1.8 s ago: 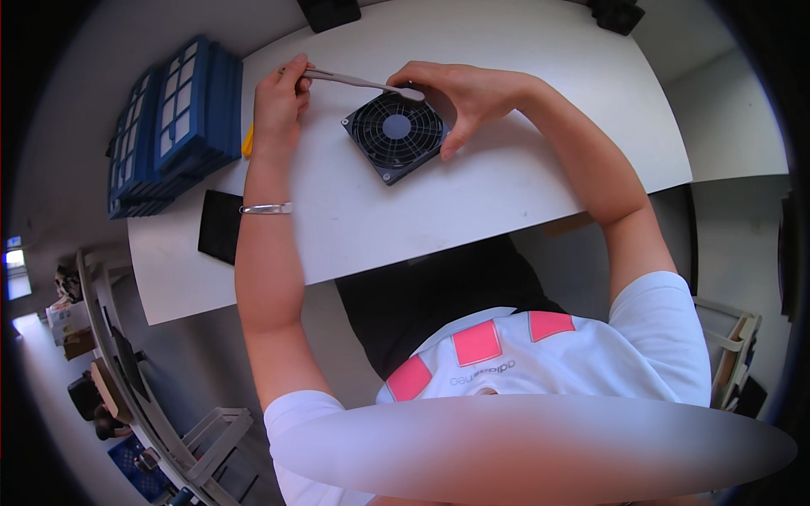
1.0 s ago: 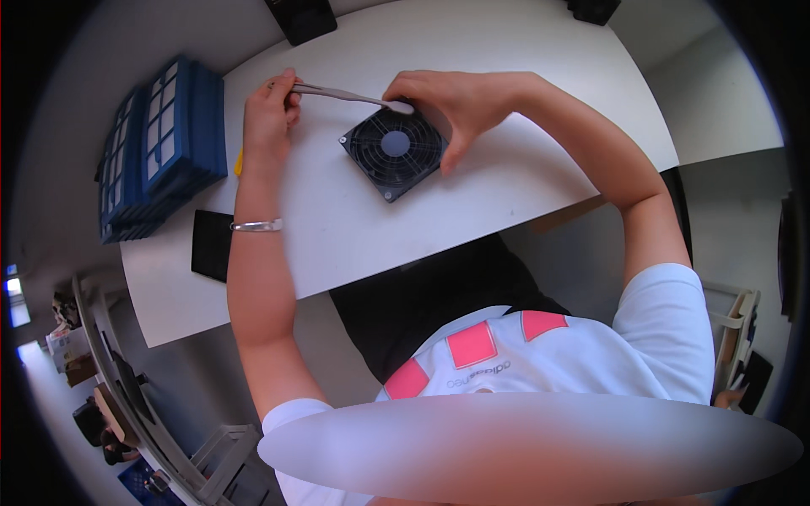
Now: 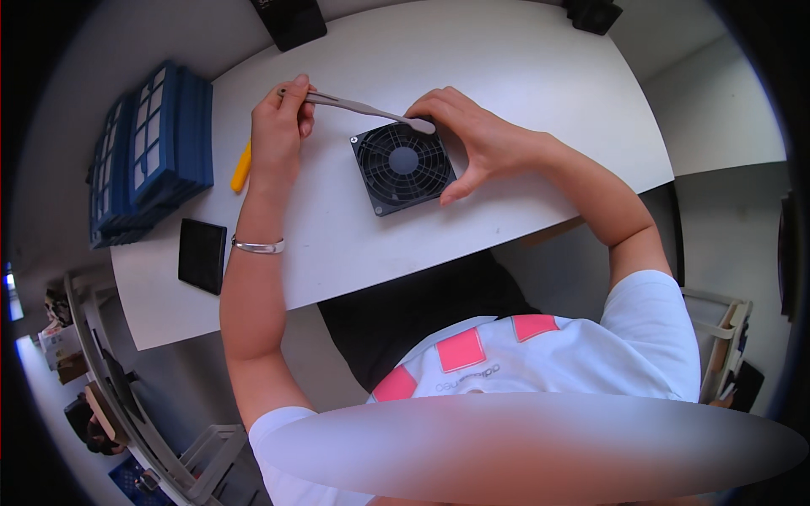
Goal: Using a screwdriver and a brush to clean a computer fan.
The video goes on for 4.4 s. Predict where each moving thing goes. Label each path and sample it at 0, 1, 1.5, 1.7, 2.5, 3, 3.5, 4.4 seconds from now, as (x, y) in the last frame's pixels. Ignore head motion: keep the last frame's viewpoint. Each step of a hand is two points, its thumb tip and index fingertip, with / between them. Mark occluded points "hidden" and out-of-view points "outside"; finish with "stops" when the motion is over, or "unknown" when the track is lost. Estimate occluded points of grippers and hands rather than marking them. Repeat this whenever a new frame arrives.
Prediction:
black computer fan with wire grille: (404, 162) (408, 159) (411, 159) (412, 159) (415, 157) stops
left hand: (300, 76)/(313, 91) (294, 75)/(308, 89) (310, 73)/(319, 90) (309, 73)/(317, 93) (301, 72)/(309, 91) (310, 73)/(316, 92) (323, 73)/(330, 92) (307, 67)/(313, 86)

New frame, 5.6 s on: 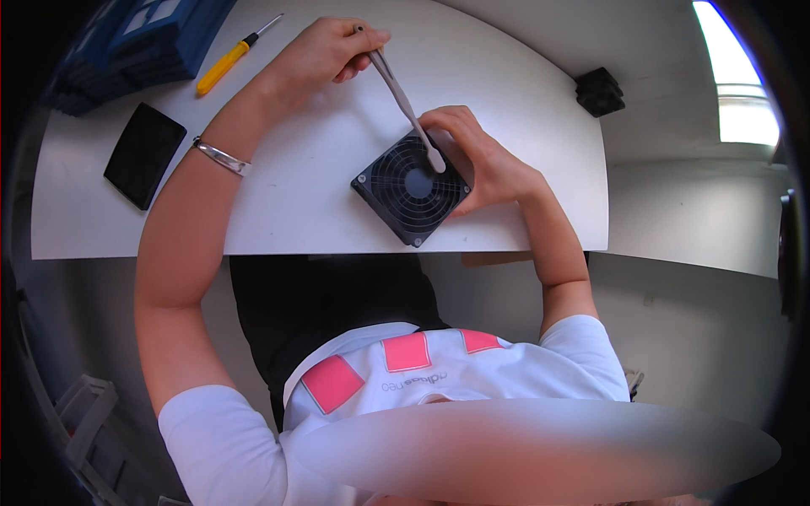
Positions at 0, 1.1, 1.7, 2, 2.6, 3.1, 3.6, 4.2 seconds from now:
gray toothbrush: (402, 99) (399, 95) (396, 94) (394, 92) (382, 82) (398, 89) (388, 79) (384, 75)
left hand: (391, 38)/(374, 60) (390, 36)/(370, 60) (386, 33)/(369, 57) (386, 35)/(370, 58) (364, 30)/(347, 50) (386, 30)/(369, 54) (372, 25)/(357, 48) (355, 21)/(344, 43)

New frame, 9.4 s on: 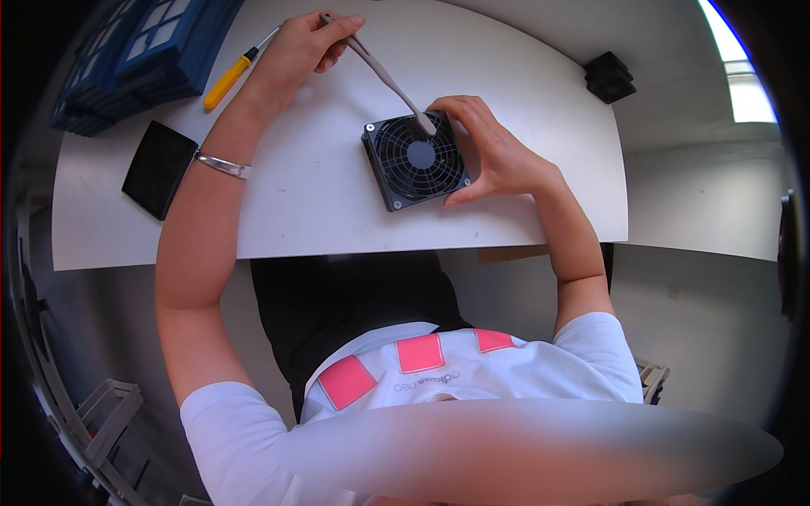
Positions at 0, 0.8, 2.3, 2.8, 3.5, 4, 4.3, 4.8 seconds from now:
left hand: (362, 23)/(347, 45) (362, 21)/(357, 44) (358, 26)/(350, 48) (373, 31)/(362, 53) (379, 36)/(365, 57) (360, 27)/(349, 50) (370, 31)/(356, 55) (371, 30)/(356, 56)

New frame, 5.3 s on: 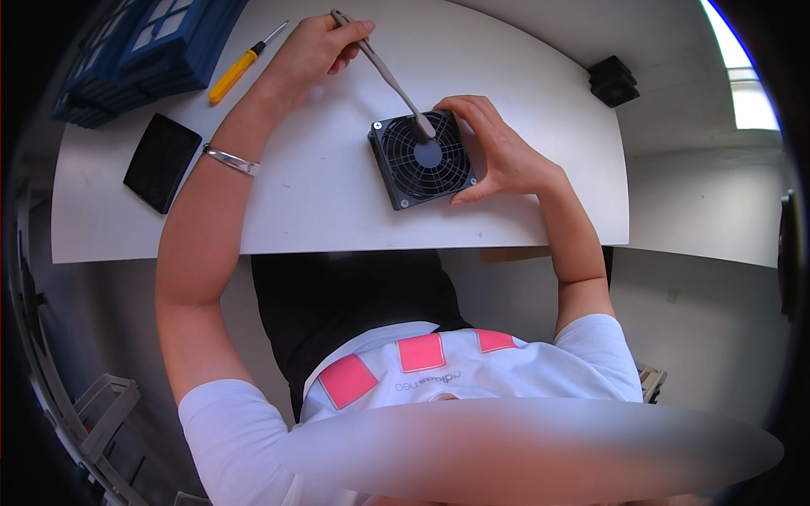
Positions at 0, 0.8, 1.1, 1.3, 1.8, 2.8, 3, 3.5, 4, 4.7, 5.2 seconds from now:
gray toothbrush: (385, 72) (386, 71) (385, 69) (388, 75) (374, 64) (383, 76) (376, 69) (366, 58) (384, 78) (373, 65) (379, 72)
left hand: (376, 25)/(361, 50) (378, 25)/(364, 49) (373, 24)/(361, 46) (372, 24)/(362, 46) (362, 21)/(352, 41) (375, 24)/(364, 46) (360, 20)/(352, 41) (353, 10)/(346, 34) (374, 23)/(363, 47) (356, 15)/(348, 37) (370, 21)/(361, 42)

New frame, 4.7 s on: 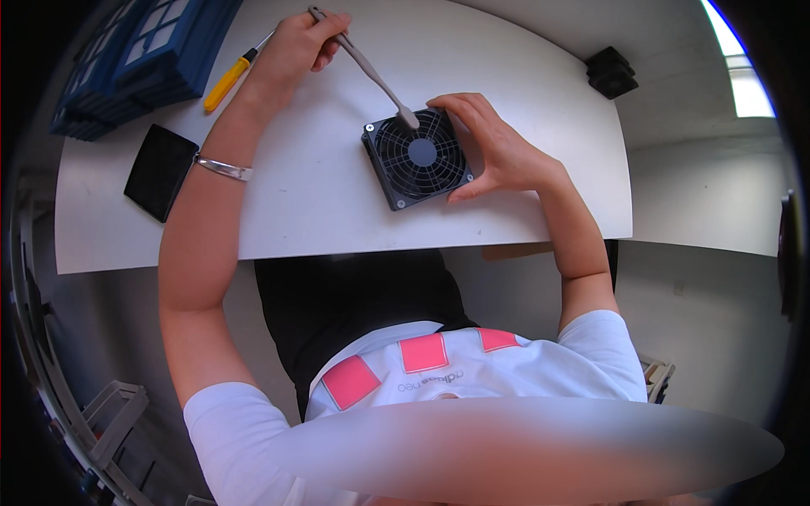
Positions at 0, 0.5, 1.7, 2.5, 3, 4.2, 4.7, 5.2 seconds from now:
gray toothbrush: (364, 66) (371, 73) (360, 59) (370, 75) (359, 78) (347, 34) (355, 31) (362, 29)
black computer fan with wire grille: (419, 154) (419, 155) hidden (421, 155) (414, 154) (404, 124) (495, 53) (477, 44)
left hand: (345, 17)/(338, 39) (359, 22)/(352, 43) (341, 16)/(337, 36) (357, 20)/(347, 42) (340, 18)/(333, 41) (307, 1)/(322, 12) outside/(341, 16) outside/(349, 13)

